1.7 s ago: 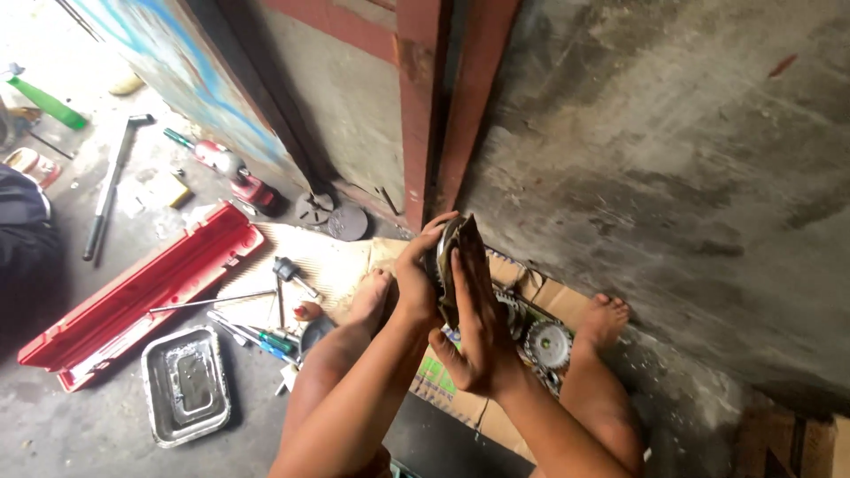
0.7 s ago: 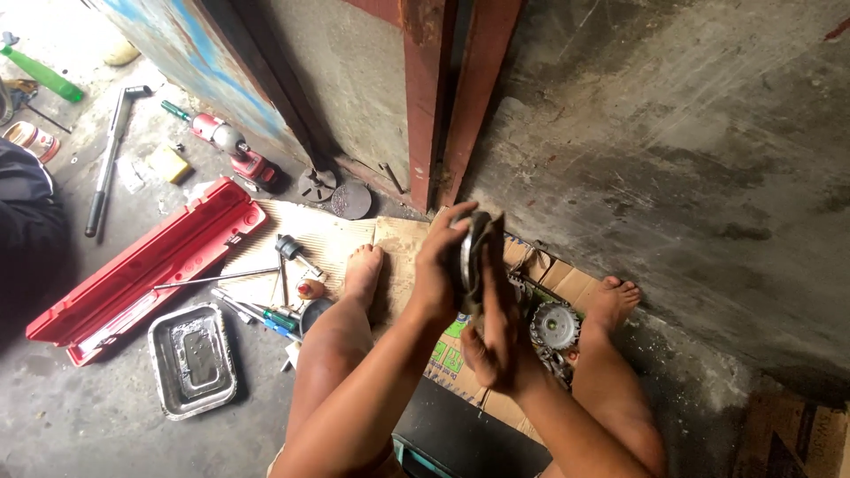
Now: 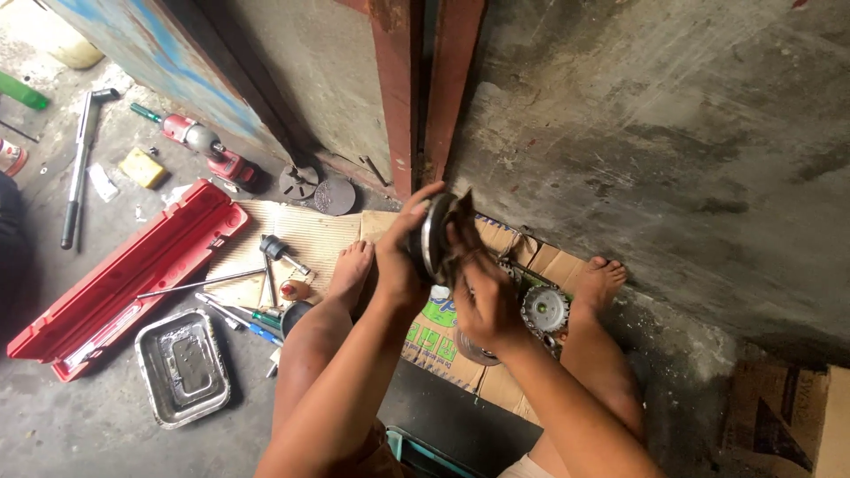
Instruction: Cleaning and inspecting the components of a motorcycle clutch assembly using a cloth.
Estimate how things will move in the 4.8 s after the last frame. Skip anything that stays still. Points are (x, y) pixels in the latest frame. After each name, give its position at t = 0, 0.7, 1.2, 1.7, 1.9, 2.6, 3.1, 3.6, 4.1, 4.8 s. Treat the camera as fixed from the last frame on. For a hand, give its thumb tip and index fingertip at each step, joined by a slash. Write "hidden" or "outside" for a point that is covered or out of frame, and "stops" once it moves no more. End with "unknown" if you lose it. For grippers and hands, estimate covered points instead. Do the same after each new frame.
round metal clutch hub assembly: (436, 239) (467, 254) (480, 248) (506, 223) (462, 236) (440, 239) (452, 247) (442, 249) (452, 253) (446, 259)
dirty olive cloth: (461, 220) (493, 239) (510, 230) (533, 250) (493, 258) (482, 270) (508, 243) (488, 255) (510, 235) (470, 249)
left hand: (423, 214)/(442, 180) (445, 216)/(461, 218) (444, 217)/(464, 210) (469, 189)/(474, 198) (430, 194)/(466, 199) (399, 200)/(435, 199) (416, 212)/(447, 199) (405, 219)/(446, 194) (428, 223)/(453, 197) (430, 223)/(447, 208)
right hand: (457, 266)/(447, 219) (492, 238)/(495, 206) (506, 239)/(499, 220) (510, 242)/(549, 211) (471, 253)/(497, 231) (485, 268)/(472, 214) (519, 261)/(490, 219) (493, 262)/(482, 229) (520, 239)/(495, 249) (482, 265)/(482, 238)

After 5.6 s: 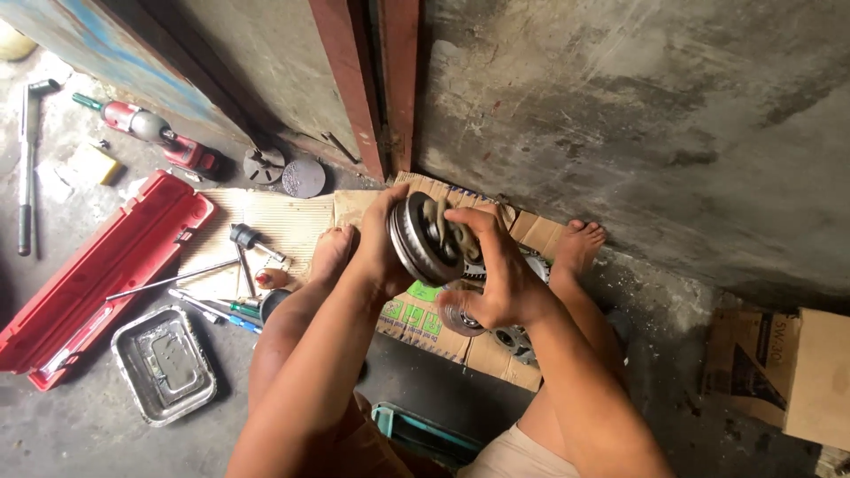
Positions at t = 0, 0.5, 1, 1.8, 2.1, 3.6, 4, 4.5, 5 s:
round metal clutch hub assembly: (425, 239) (462, 207) (423, 223) (452, 203) (444, 218) (426, 216) (435, 223) (429, 218) (424, 216)
dirty olive cloth: (453, 230) (496, 215) (451, 215) (484, 209) (462, 210) stops
left hand: (400, 189)/(426, 208) (469, 189)/(438, 147) (385, 168)/(445, 191) (469, 181)/(426, 154) (421, 181)/(433, 177) (400, 178)/(420, 185) (414, 184)/(438, 194) (405, 182)/(423, 184) (397, 181)/(412, 178)
right hand: (432, 299)/(449, 209) (462, 223)/(495, 184) (416, 276)/(450, 195) (457, 230)/(484, 182) (450, 244)/(470, 184) (461, 219)/(461, 193) (460, 220)/(460, 188) (460, 223)/(458, 193) (466, 218)/(467, 194)

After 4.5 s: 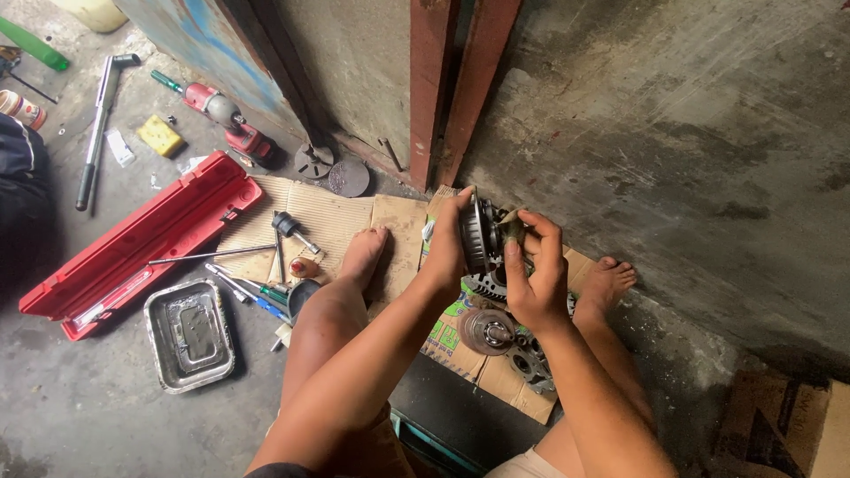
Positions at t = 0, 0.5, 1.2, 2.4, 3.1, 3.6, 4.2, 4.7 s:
left hand: (465, 195)/(476, 200) (457, 193)/(467, 193) (464, 199)/(474, 197) (471, 198)/(479, 200) (491, 203)/(472, 192) (488, 202)/(478, 194) (481, 202)/(482, 199) (477, 198)/(460, 198)

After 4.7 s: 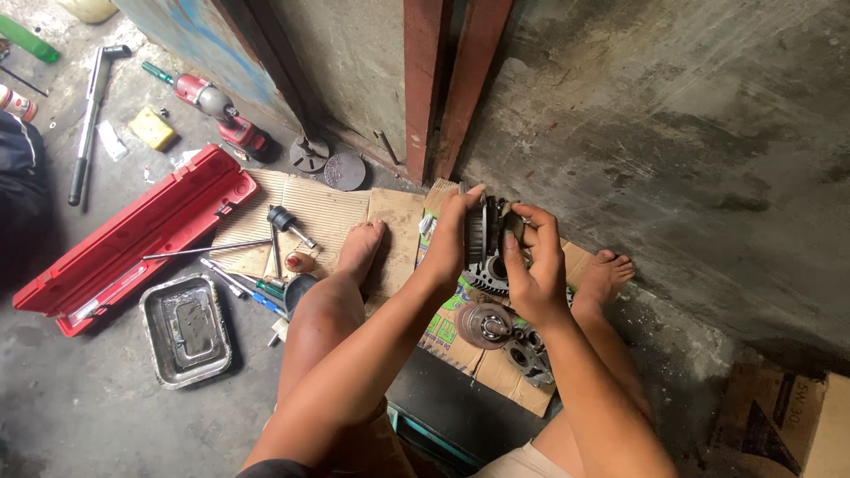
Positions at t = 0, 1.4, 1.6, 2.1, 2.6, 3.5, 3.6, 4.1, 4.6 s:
left hand: (475, 191)/(458, 192) (477, 189)/(464, 185) (472, 191)/(460, 190) (474, 197)/(474, 191) (486, 197)/(475, 186) stops
right hand: (511, 234)/(511, 209) (511, 239)/(511, 210) (513, 237)/(519, 207) (514, 238)/(517, 210) (514, 234)/(517, 206) (524, 235)/(530, 210) (523, 235)/(531, 210) (515, 238)/(518, 208) (515, 238)/(517, 208)

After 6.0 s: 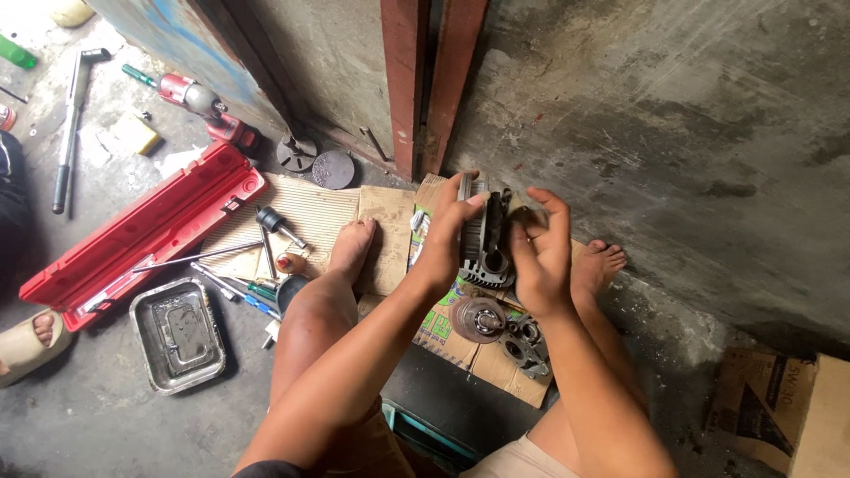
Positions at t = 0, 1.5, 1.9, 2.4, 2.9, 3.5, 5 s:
round metal clutch hub assembly: (482, 222) (479, 220) (467, 212) (471, 215) (477, 217) (483, 224) (489, 223)
dirty olive cloth: (522, 216) (526, 215) (523, 221) (523, 216) (579, 216) (519, 224) (522, 216)
left hand: (473, 196)/(471, 171) (470, 198)/(483, 169) (441, 184)/(465, 172) (452, 185)/(481, 173) (444, 191)/(488, 164) (482, 219)/(501, 156) (520, 232)/(487, 161)
right hand: (517, 226)/(527, 192) (529, 230)/(540, 196) (516, 253)/(540, 213) (509, 252)/(527, 212) (560, 232)/(617, 210) (538, 276)/(529, 215) (515, 225)/(505, 226)

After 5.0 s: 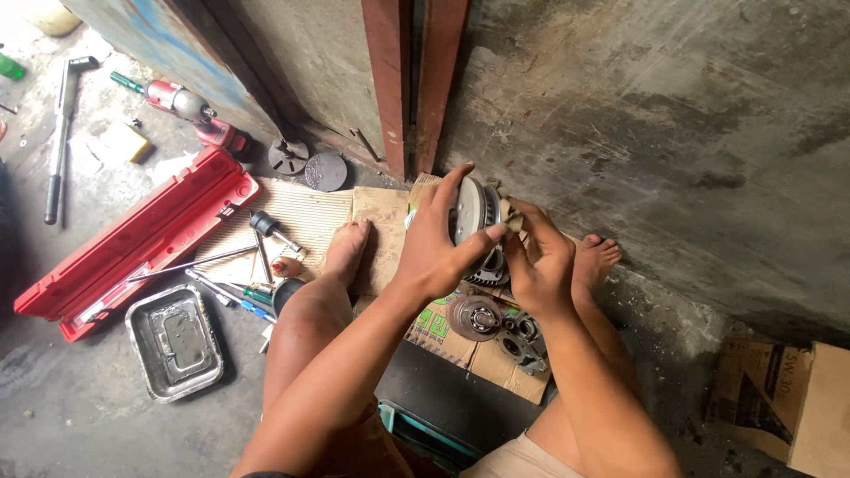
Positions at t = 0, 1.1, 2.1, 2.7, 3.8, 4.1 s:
round metal clutch hub assembly: (475, 220) (487, 231) (424, 205) (448, 199) (490, 234) (451, 209)
dirty olive cloth: (509, 212) (510, 202) (455, 241) (459, 235) (520, 214) (496, 202)
left hand: (506, 228)/(472, 158) (516, 253)/(489, 172) (402, 173)/(398, 153) (462, 187)/(430, 157) (506, 244)/(497, 174) (419, 192)/(441, 176)
right hand: (502, 221)/(492, 223) (524, 215)/(491, 214) (445, 256)/(443, 255) (462, 251)/(459, 211) (517, 212)/(491, 213) (488, 230)/(468, 232)

